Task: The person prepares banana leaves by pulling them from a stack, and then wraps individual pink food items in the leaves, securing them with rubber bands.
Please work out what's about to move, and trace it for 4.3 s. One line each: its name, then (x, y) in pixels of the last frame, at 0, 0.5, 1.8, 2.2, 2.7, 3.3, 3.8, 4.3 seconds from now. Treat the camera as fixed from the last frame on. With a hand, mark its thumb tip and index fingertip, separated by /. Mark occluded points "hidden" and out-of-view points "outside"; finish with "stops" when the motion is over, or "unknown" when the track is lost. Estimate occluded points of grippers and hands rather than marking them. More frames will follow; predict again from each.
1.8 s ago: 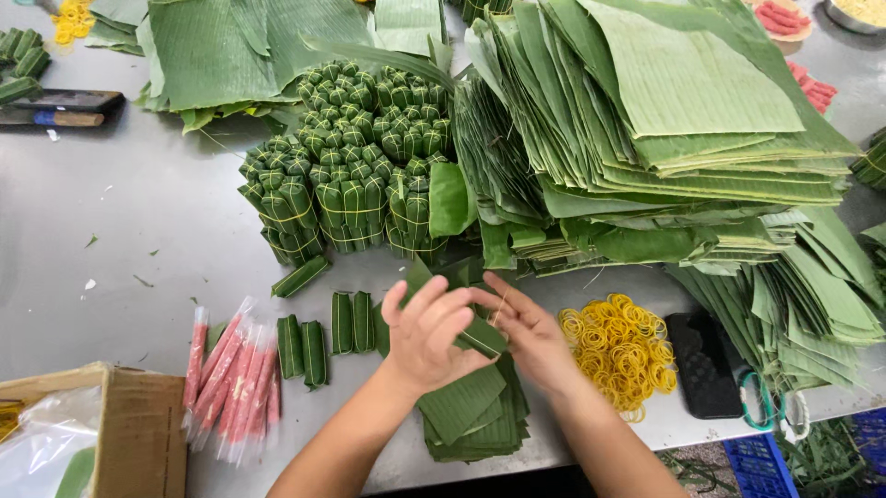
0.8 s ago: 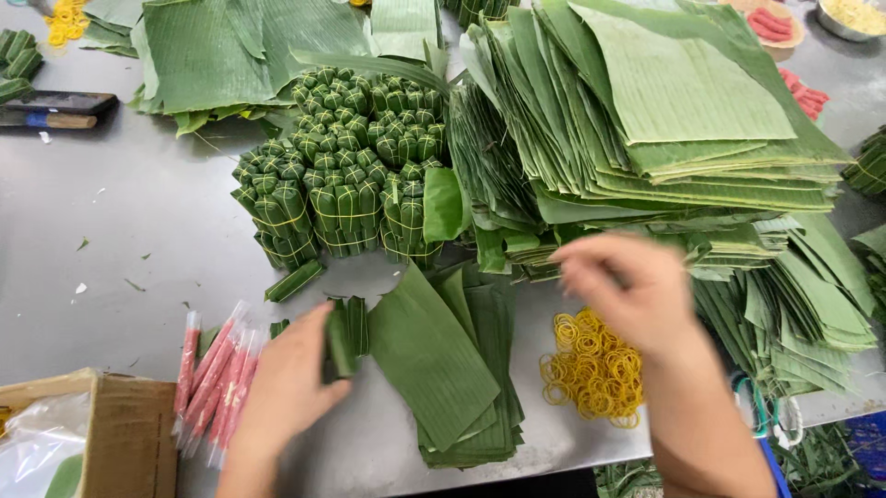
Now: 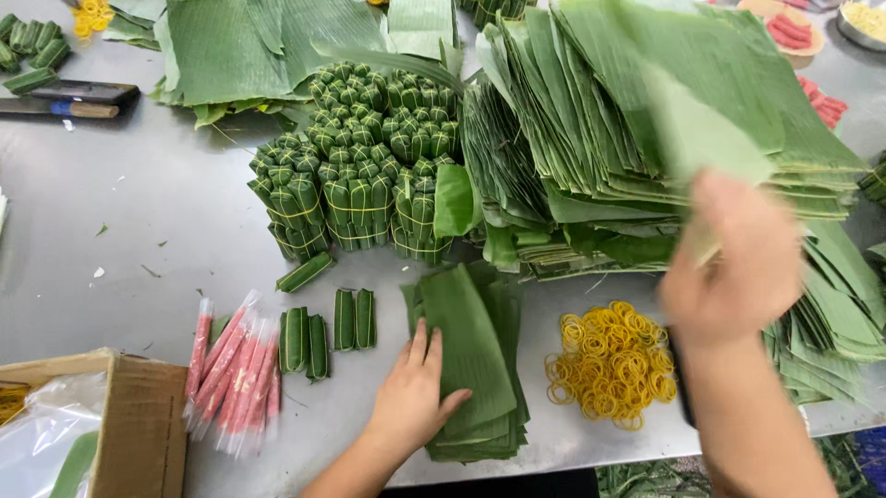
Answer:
banana leaf wrapper: (699, 131) (503, 292) (417, 329) (370, 306) (440, 416) (391, 399) (437, 369) (460, 354)
small stack of cut banana leaves: (468, 362) (472, 425) (472, 425) (472, 425) (472, 425) (442, 369) (463, 371) (466, 381)
left hand: (469, 394)/(435, 328) (448, 313)/(453, 294) (446, 336)/(454, 315) (397, 349)/(401, 318) (443, 370)/(469, 372) (376, 374)/(383, 364) (421, 401)/(425, 377) (473, 423)/(472, 403)
right hand: (698, 215)/(696, 193) (514, 361)/(504, 338) (474, 382)/(467, 386) (594, 491)/(581, 455) (462, 482)/(438, 432) (422, 345)/(452, 277) (490, 331)/(503, 296) (467, 313)/(473, 311)

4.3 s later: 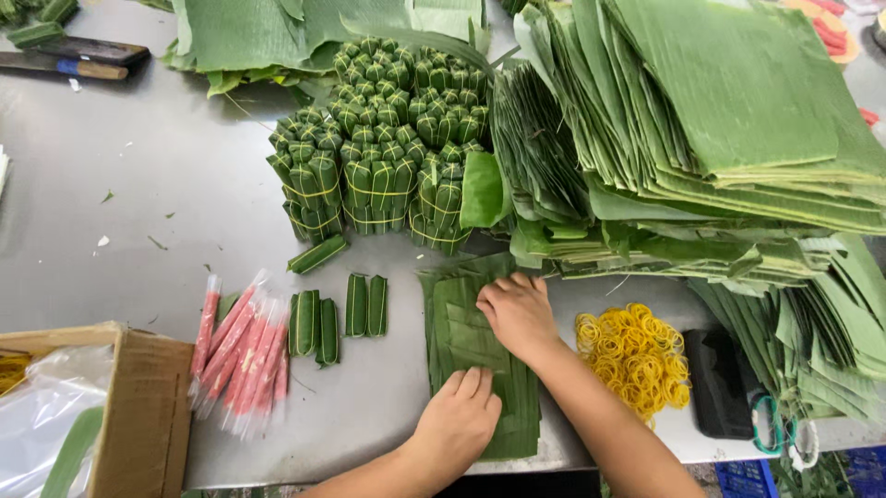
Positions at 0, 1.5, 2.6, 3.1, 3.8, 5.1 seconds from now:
banana leaf wrapper: (473, 346) (476, 340) (478, 344) (485, 356) (485, 356) (479, 326)
pink food stick in plastic: hidden hidden (259, 317) (482, 324) (474, 338) hidden
left hand: (486, 416)/(485, 396) (481, 374)/(484, 345) (266, 289)/(244, 299) (451, 319)/(456, 318) (478, 336)/(489, 334) (470, 337)/(468, 319)
right hand: (481, 304)/(486, 302) (593, 384)/(584, 372) (461, 373)/(463, 343) (515, 345)/(500, 357) (520, 356)/(509, 373) (490, 338)/(489, 316)

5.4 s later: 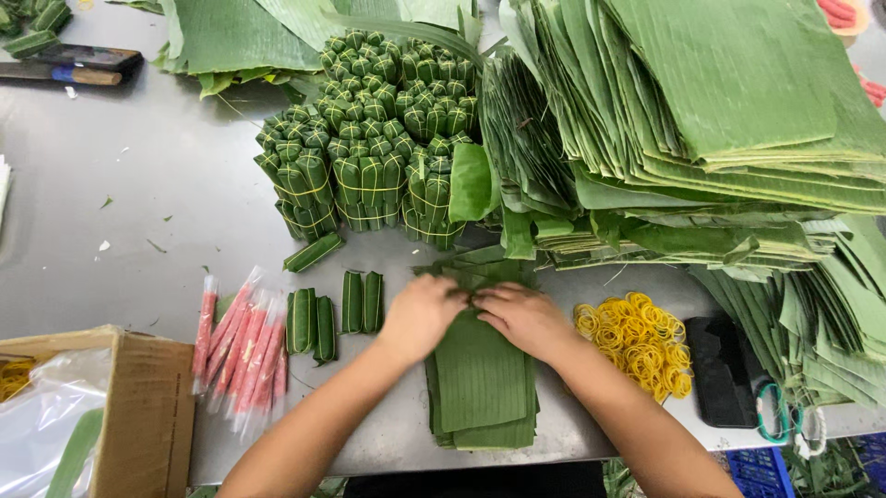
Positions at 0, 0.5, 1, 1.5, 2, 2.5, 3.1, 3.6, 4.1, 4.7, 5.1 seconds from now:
banana leaf wrapper: (471, 302) (474, 373) (474, 357) (482, 344) (478, 340) (476, 311) (472, 306) (482, 327) (478, 328) (518, 345) (508, 352)
left hand: (464, 321)/(461, 309) (472, 429)/(480, 405) (472, 356)/(472, 346) (474, 352)/(473, 344) (472, 355)/(469, 336) (469, 324)/(465, 306) (482, 314)/(472, 289) (485, 349)/(483, 316) (499, 351)/(504, 317) (515, 391)/(517, 300) (520, 377)/(513, 313)
right hand: (483, 319)/(477, 300) (494, 392)/(489, 370) (483, 390)/(483, 363) (486, 362)/(485, 340) (484, 355)/(487, 333) (486, 322)/(486, 302) (498, 317)/(494, 287) (520, 340)/(513, 320) (745, 377)/(768, 325) (518, 406)/(525, 325) (519, 376)/(508, 325)

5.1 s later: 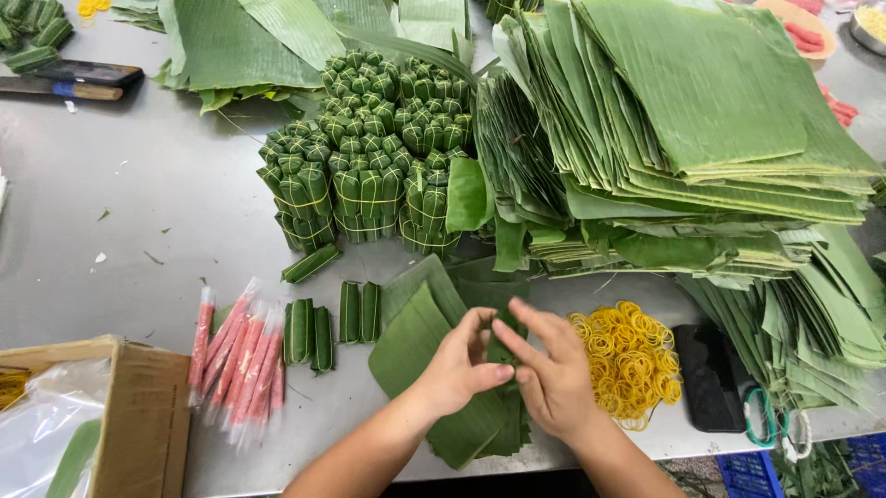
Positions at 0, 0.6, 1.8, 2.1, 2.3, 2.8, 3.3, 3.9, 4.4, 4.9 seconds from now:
banana leaf wrapper: (501, 353) hidden (530, 387) (489, 361) (447, 364) (506, 350) (504, 366) (430, 306) (500, 344) (492, 407)
yellow rubber band: hidden hidden hidden hidden hidden (580, 321) (529, 373) (468, 351) (495, 343) (485, 403)
left hand: (513, 377)/(506, 316) (484, 360)/(526, 390) (518, 432)/(523, 331) (510, 403)/(478, 317) (468, 406)/(432, 326) (506, 397)/(498, 311) (496, 405)/(486, 314) (460, 328)/(433, 279) (513, 393)/(485, 296) (469, 469)/(508, 357)
right hand: (512, 375)/(501, 325) (506, 380)/(502, 364) (535, 343)/(529, 343) (564, 326)/(568, 312) (567, 336)/(577, 324) (587, 328)/(586, 317) (547, 361)/(538, 367) (539, 456)/(506, 442) (521, 389)/(491, 353) (518, 367)/(507, 386)

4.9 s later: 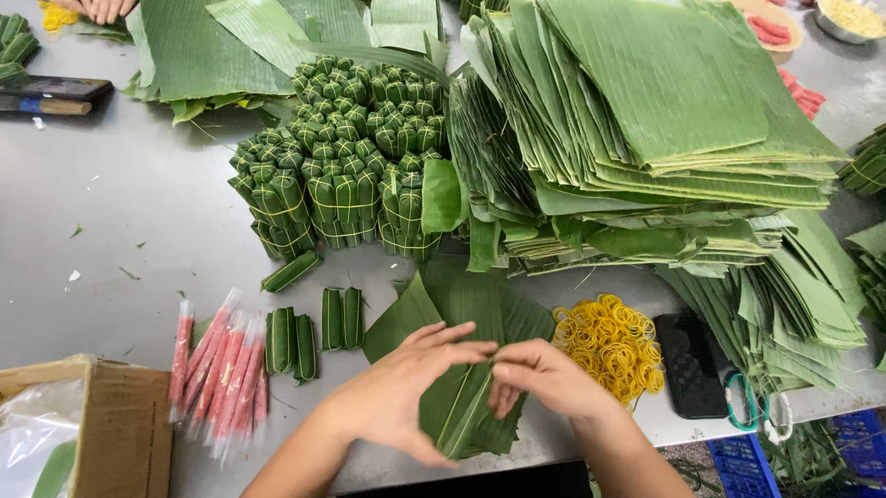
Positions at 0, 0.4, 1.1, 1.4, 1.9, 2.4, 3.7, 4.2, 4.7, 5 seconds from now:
banana leaf wrapper: (471, 404) (316, 342) (314, 325) stops
banana leaf wrapper: (662, 77) (662, 77) (678, 62) (667, 99) (526, 222) (261, 239) (404, 304) (463, 388) (468, 413) (469, 359)
torn banana leaf piece: hidden hidden hidden hidden (651, 173) (764, 89) (672, 91) stops
left hand: (451, 467)/(486, 354) (331, 373)/(306, 304) (443, 373)/(417, 323) (461, 347)/(454, 299) (477, 240)/(502, 224) (288, 221)/(298, 211) (411, 303)/(435, 291) (436, 343)/(479, 348) (479, 426)/(463, 415) (300, 337)/(293, 329)
right hand: (500, 364)/(490, 382) (622, 179)/(644, 155) (743, 88)/(737, 102) (694, 188)/(687, 195) (599, 270)/(571, 245) (755, 99)/(758, 64) (613, 352)/(594, 338) (479, 460)/(458, 413) (468, 391)/(477, 379) (480, 384)/(463, 365)

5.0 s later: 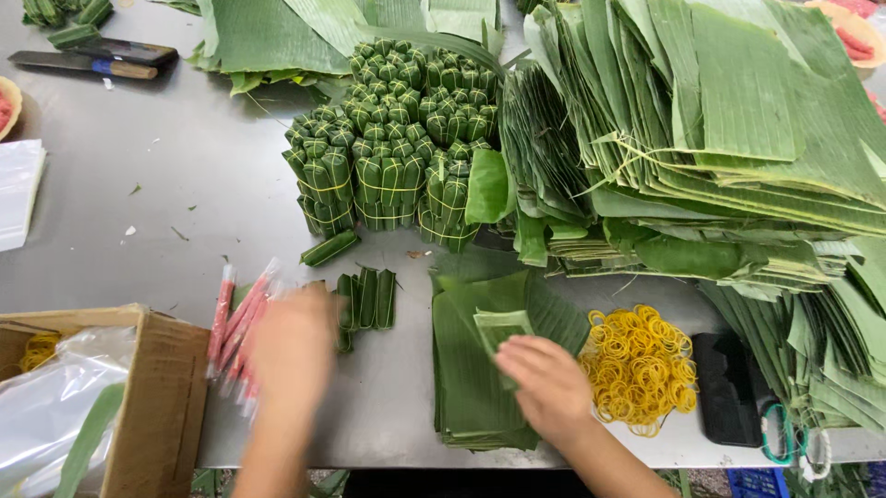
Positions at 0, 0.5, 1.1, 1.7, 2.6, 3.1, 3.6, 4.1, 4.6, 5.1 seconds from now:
banana leaf wrapper: (498, 353) (478, 360) (479, 358) (482, 364) (485, 351) (487, 337) (482, 330) (480, 378) (483, 364) (480, 348)
pink food stick in plastic: hidden (255, 291) (258, 286) (434, 342) (485, 367) hidden hidden hidden hidden hidden
left hand: (335, 312)/(329, 304) (262, 299)/(242, 301) (268, 292)/(257, 289) (412, 348)/(411, 331) (473, 376)/(466, 365) (482, 362)/(479, 351) (481, 359)/(475, 348) (479, 437)/(484, 416) (478, 375)/(478, 358) (478, 361)/(472, 347)
right hand: (507, 379)/(492, 358) (476, 402)/(459, 373) (466, 402)/(465, 372) (505, 374)/(483, 357) (499, 370)/(513, 368) (499, 370)/(498, 352) (493, 355)/(488, 333) (500, 405)/(493, 375) (494, 397)/(492, 369) (492, 372)/(489, 353)

